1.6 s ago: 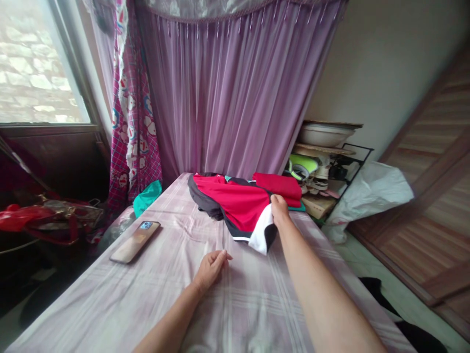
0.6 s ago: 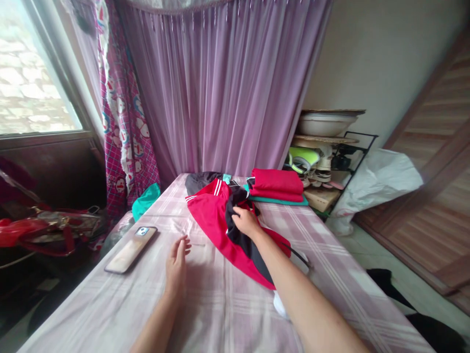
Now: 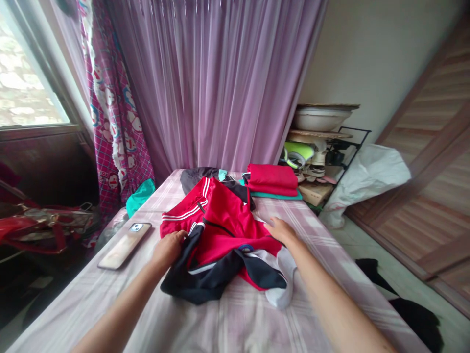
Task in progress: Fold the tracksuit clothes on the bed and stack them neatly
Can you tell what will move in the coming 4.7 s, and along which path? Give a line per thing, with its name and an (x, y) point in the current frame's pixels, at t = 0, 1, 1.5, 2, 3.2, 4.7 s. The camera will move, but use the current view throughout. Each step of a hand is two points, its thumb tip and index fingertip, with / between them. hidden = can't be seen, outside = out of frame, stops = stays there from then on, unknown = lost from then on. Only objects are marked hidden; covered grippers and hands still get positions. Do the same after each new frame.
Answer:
red, black and white track jacket: (224, 240) (215, 241) (214, 243) (219, 226) (211, 234) (223, 243)
left hand: (180, 244)/(188, 239) (153, 225)/(150, 226) (183, 205)/(181, 194) (182, 193)/(180, 196) (190, 246)/(188, 242) (164, 237)/(156, 240)
right hand: (263, 226)/(263, 222) (266, 245)/(276, 252) (245, 206)/(248, 209) (292, 174)/(293, 175) (282, 227)/(283, 229) (283, 227)/(291, 235)

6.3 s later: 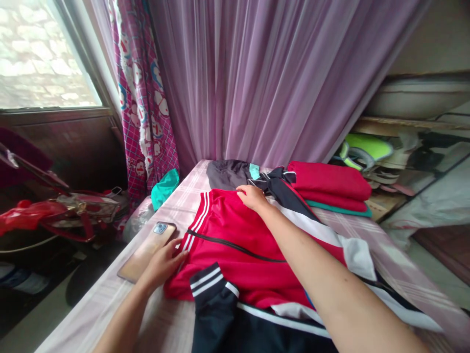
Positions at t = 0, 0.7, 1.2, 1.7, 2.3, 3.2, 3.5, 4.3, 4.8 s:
red, black and white track jacket: (253, 263) (250, 259) (261, 271) (263, 274) (273, 262) (275, 273) (278, 286) (264, 266) (263, 265)
left hand: (188, 250)/(184, 241) (183, 250)/(180, 244) (185, 261)/(181, 244) (207, 278)/(204, 271) (251, 269)/(248, 258) (180, 280)/(196, 268) (171, 299)/(188, 292) (172, 298)/(188, 283) (172, 298)/(189, 282)
right hand: (238, 192)/(235, 190) (220, 194)/(217, 188) (274, 246)/(267, 244) (324, 300)/(311, 291) (425, 239)/(421, 227) outside outside unknown

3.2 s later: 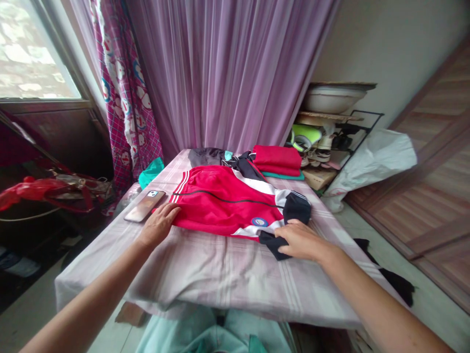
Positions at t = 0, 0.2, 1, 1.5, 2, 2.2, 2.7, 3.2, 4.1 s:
red, black and white track jacket: (231, 203) (233, 209) (229, 210) (229, 210) (230, 210) (231, 210) (231, 211) (232, 213) (232, 198)
left hand: (172, 216)/(182, 212) (166, 227)/(177, 227) (166, 230)/(177, 224) (167, 230)/(178, 223) (166, 231)/(176, 223) (165, 232)/(176, 223) (165, 232)/(177, 223) (167, 232)/(175, 224) (175, 202)/(170, 195)
right hand: (282, 247)/(278, 247) (285, 265)/(289, 265) unknown

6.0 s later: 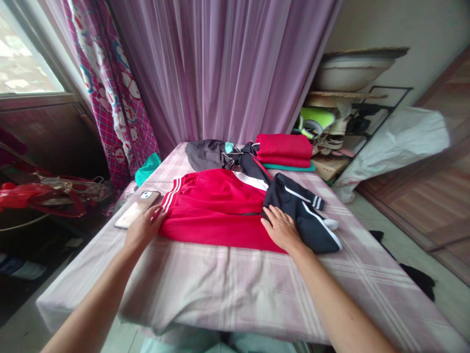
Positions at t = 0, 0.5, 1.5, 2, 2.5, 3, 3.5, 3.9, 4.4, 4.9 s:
left hand: (165, 213)/(162, 207) (178, 214)/(175, 214) (208, 229)/(208, 213) (208, 229)/(207, 214) (211, 212)/(209, 214) (213, 218)/(213, 212) (214, 217)/(212, 211) (214, 218)/(212, 211) (213, 216)/(212, 210) (212, 214)/(212, 205)
right hand: (264, 219)/(263, 209) (264, 220)/(263, 209) (266, 217)/(269, 207) (252, 228)/(248, 217) (247, 179)/(243, 177) (239, 170)/(240, 172) (223, 178)/(220, 176) (199, 171)/(200, 171) (217, 180)/(215, 174) (307, 198)/(308, 195)

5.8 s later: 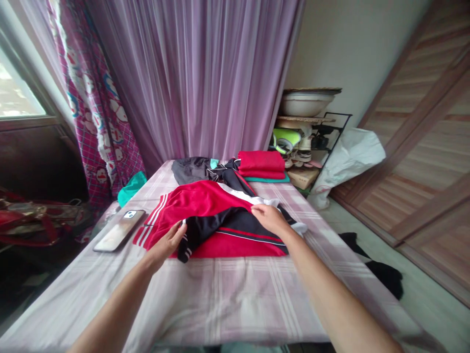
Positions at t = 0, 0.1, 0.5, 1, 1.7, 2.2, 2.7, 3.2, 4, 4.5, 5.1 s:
red, black and white track jacket: (217, 221) (217, 221) (219, 222) (220, 223) (222, 223) (219, 223) (220, 222) (221, 224) (218, 222) (228, 225) (226, 221)
left hand: (186, 226)/(185, 219) (187, 238)/(179, 217) (176, 247)/(181, 239) (163, 186)/(165, 193) (230, 215)/(227, 211) (234, 213)/(235, 209) (233, 235)/(232, 220) (232, 236)/(232, 220) (231, 226)/(229, 216) (243, 213)/(243, 210) (222, 236)/(221, 221)
right hand: (258, 214)/(254, 215) (266, 225)/(261, 221) (284, 243)/(273, 236) (300, 241)/(289, 234) (303, 245)/(294, 240) (308, 242)/(297, 236) (251, 230)/(250, 222) (249, 208)/(247, 204) (256, 221)/(252, 211) (266, 224)/(263, 217) (252, 232)/(249, 218)

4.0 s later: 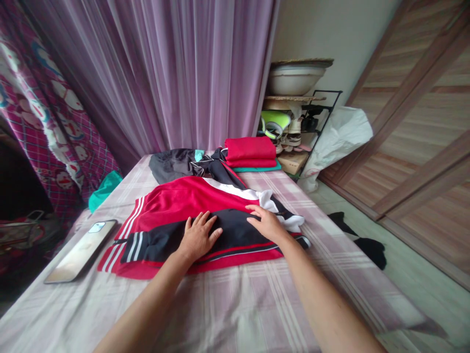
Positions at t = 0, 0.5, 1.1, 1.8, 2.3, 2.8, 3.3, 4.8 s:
red, black and white track jacket: (206, 225) (217, 227) (214, 223) (211, 229) (211, 230) (214, 236) (213, 237) (217, 235)
left hand: (220, 228)/(218, 216) (233, 211)/(233, 207) (211, 241)/(209, 222) (151, 194)/(155, 189) (154, 193)/(156, 192) (136, 225)/(148, 224) (149, 228)/(155, 231) (191, 266)/(192, 236)
right hand: (248, 219)/(243, 208) (259, 221)/(255, 213) (245, 232)/(240, 217) (238, 171)/(235, 170) (231, 168)/(232, 168) (269, 212)/(276, 217) (241, 194)/(243, 193) (251, 220)/(250, 222)

